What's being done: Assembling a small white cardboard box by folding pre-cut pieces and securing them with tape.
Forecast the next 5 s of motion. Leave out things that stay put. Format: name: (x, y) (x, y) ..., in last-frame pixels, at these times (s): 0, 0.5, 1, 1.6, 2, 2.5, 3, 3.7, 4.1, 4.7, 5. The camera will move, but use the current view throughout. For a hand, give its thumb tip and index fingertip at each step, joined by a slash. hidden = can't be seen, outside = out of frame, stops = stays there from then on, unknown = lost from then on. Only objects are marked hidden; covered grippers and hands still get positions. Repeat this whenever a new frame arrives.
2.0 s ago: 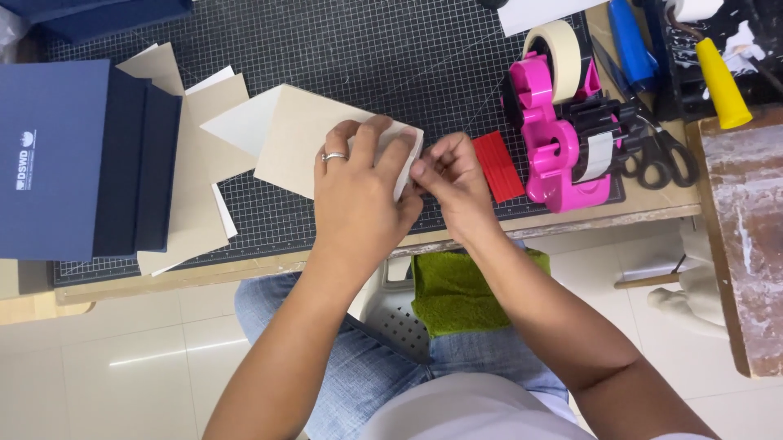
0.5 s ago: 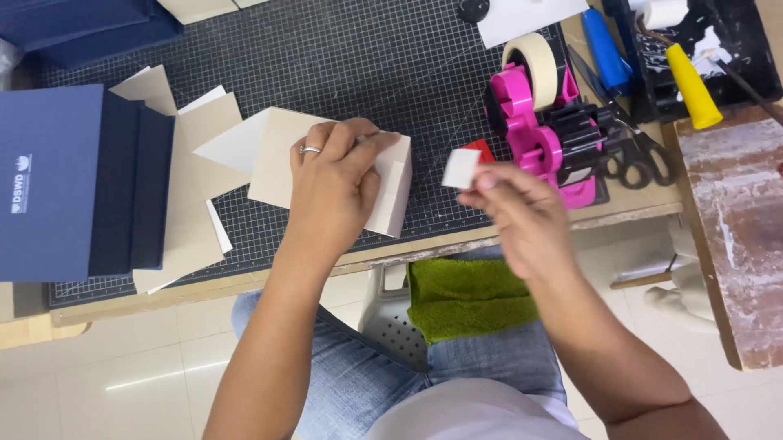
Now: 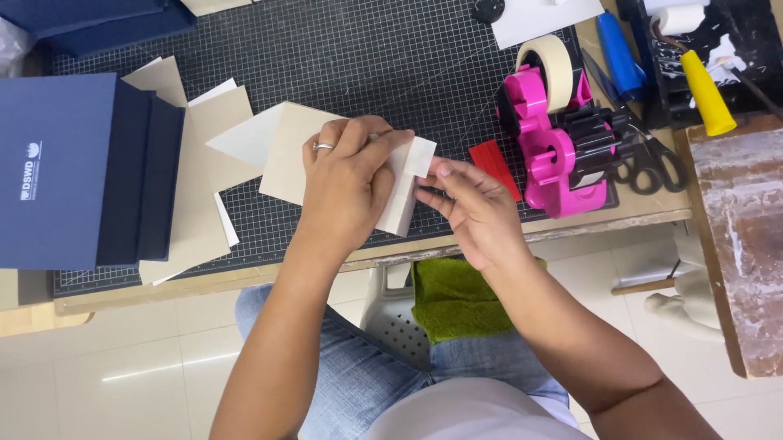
beige and white folded cardboard box: (321, 161) (319, 162) (320, 160) (319, 159) (323, 162) (317, 162) (320, 163) (325, 167) (332, 185) (333, 171) (332, 179)
red plastic squeegee: (493, 166) (493, 166) (493, 166) (493, 166) (493, 166) (493, 166) (493, 166) (496, 164) (476, 169) (411, 162) (379, 245)
left hand: (383, 162)/(411, 139) (406, 165)/(412, 138) (409, 158)/(411, 136) (411, 148)/(410, 135) (413, 152)/(408, 138) (426, 157)/(413, 141) (420, 158)/(412, 141) (422, 182)/(411, 118) (404, 297)/(377, 247) (423, 199)/(425, 186) (424, 209)/(425, 192)
right hand: (445, 171)/(432, 159) (443, 171)/(432, 158) (444, 169)/(434, 157) (445, 168)/(433, 158) (436, 167)/(429, 161) (423, 162)/(425, 167) (439, 146)/(443, 149) (466, 187)/(490, 156) (473, 184)/(488, 142) (433, 156)/(409, 112) (411, 233)/(383, 195)

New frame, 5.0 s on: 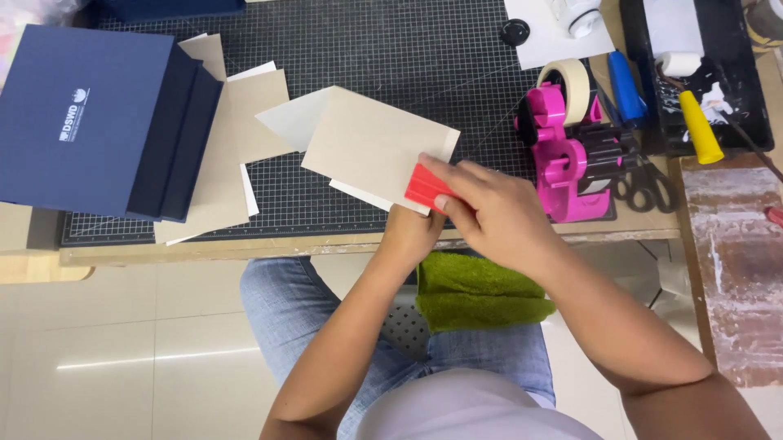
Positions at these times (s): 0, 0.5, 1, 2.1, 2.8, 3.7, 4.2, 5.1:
beige and white folded cardboard box: (371, 149) (366, 146) (348, 155) (341, 161) (352, 180) (337, 186) (334, 196) (321, 138)
red plastic squeegee: (428, 189) (471, 133) (408, 107) (359, 209) (402, 114) (371, 193) (370, 225) (463, 134)
left hand: (449, 188)/(449, 175) (411, 179)/(408, 150) (394, 183)/(384, 143) (393, 218)/(408, 202) (391, 237)/(382, 237) (393, 241)/(394, 237) (393, 254)/(375, 275) (413, 202)/(416, 198)
right hand: (442, 200)/(422, 163) (464, 137)/(470, 121) (405, 116)/(418, 94) (379, 209)/(371, 192) (409, 126)/(418, 116) (384, 205)/(380, 180) (387, 223)/(363, 213) (455, 130)/(456, 122)

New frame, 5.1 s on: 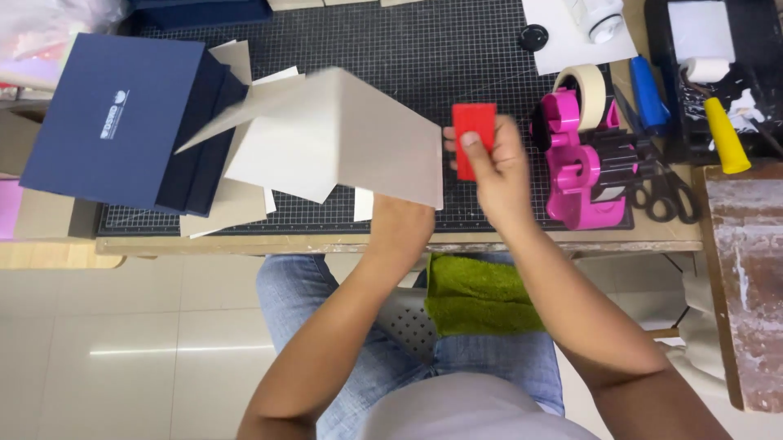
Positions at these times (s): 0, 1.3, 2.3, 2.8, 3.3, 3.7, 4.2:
beige and white folded cardboard box: (336, 141) (384, 157) (394, 152) (393, 154) (386, 152) (379, 151) (375, 150)
red plastic squeegee: (473, 138) (471, 197) (478, 197) (472, 203) (474, 196) (467, 182) (457, 168)
left hand: (425, 205)/(428, 201) (441, 175)/(442, 155) (440, 173)/(434, 151) (441, 177)/(434, 155) (441, 184)/(433, 160) (443, 190)/(436, 165) (449, 195)/(442, 168)
right hand: (465, 134)/(467, 126) (465, 163)/(471, 159) (473, 164)/(470, 163) (467, 174)/(466, 181) (466, 165)/(462, 165) (465, 166)/(462, 170) (460, 159)/(459, 170)

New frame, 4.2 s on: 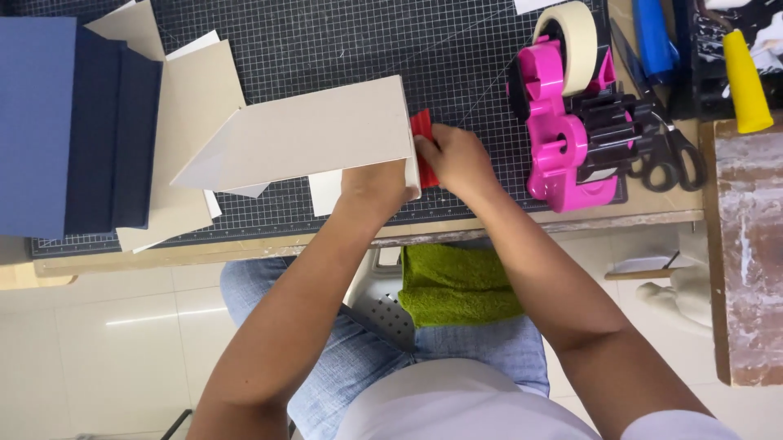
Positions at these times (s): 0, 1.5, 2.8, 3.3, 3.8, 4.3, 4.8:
red plastic squeegee: (423, 147) (423, 153) (422, 154) (422, 149) (421, 148) (422, 148) (460, 157)
left hand: (414, 183)/(405, 150) (412, 192)/(398, 154) (412, 186)/(398, 156) (414, 191)/(402, 163) (414, 193)/(401, 162) (411, 197)/(399, 164) (408, 208)/(404, 155)
right hand: (424, 137)/(426, 148) (421, 145)/(423, 158) (421, 145)/(421, 157) (418, 144)/(415, 154) (418, 142)/(418, 154) (420, 141)/(417, 152) (461, 152)/(453, 158)

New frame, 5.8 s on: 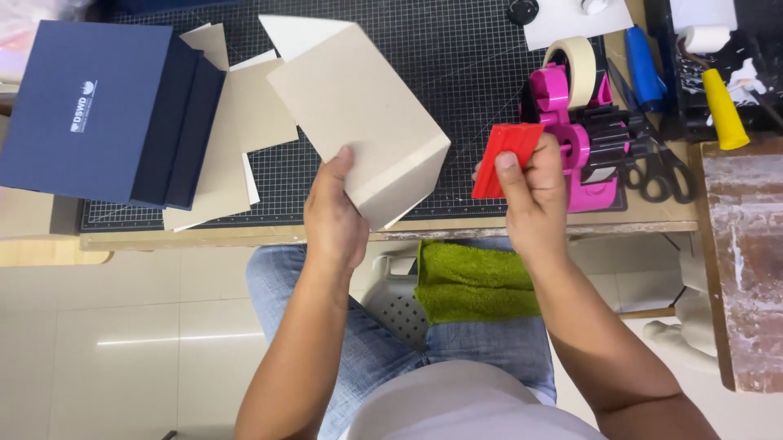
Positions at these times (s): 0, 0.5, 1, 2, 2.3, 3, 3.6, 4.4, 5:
beige and white folded cardboard box: (357, 122) (368, 156) (373, 161) (368, 135) (388, 139) (388, 147) (391, 151) (424, 141) (412, 137)
red plastic squeegee: (505, 159) (453, 153) (448, 142) (373, 198) (513, 154) (496, 180) (481, 196) stops
left hand: (344, 157)/(344, 148) (373, 185)/(386, 147) (364, 176)/(388, 155) (415, 203)/(431, 156) (444, 200)/(444, 187) (467, 221)/(465, 181) (316, 198)/(258, 135) (375, 218)/(313, 151) (369, 210)/(317, 152)
right hand: (508, 154)/(504, 144) (454, 151)/(453, 144) (436, 145)/(450, 141) (389, 199)/(388, 184) (505, 151)/(545, 112) (453, 204)/(467, 152) (444, 188)/(464, 177) (467, 164)/(468, 155) (456, 152)/(462, 147)

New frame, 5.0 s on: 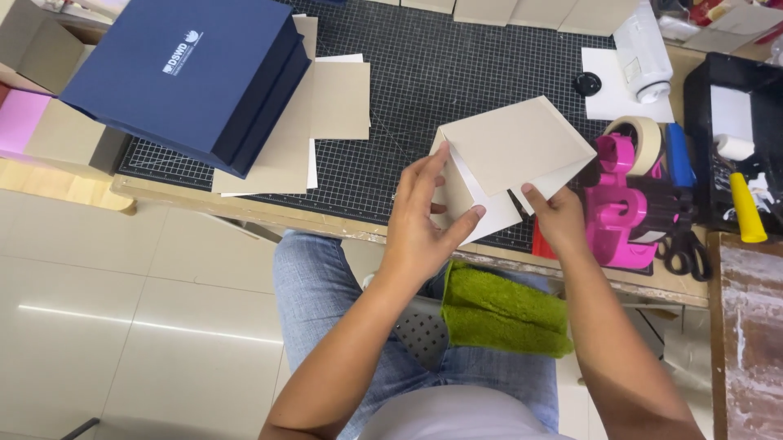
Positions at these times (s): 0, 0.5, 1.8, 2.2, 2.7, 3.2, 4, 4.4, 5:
beige and white folded cardboard box: (508, 161) (486, 137) (485, 137) (473, 133) (459, 134) (467, 130) (516, 163) (514, 152) (483, 148)
left hand: (481, 214)/(444, 150) (434, 200)/(403, 151) (468, 169)/(435, 79) (419, 172)/(394, 152) (402, 167)/(378, 151) (389, 164)/(380, 130) (488, 204)/(457, 140) (536, 199)/(540, 140) (578, 167)/(551, 168)
right hand: (526, 186)/(528, 183) (544, 145)/(553, 151) (550, 161)/(612, 126) (534, 157)/(568, 133) (524, 143)/(558, 108) (505, 74)/(504, 64) (475, 257)/(488, 223) (530, 224)/(524, 211) (540, 196)/(532, 173)

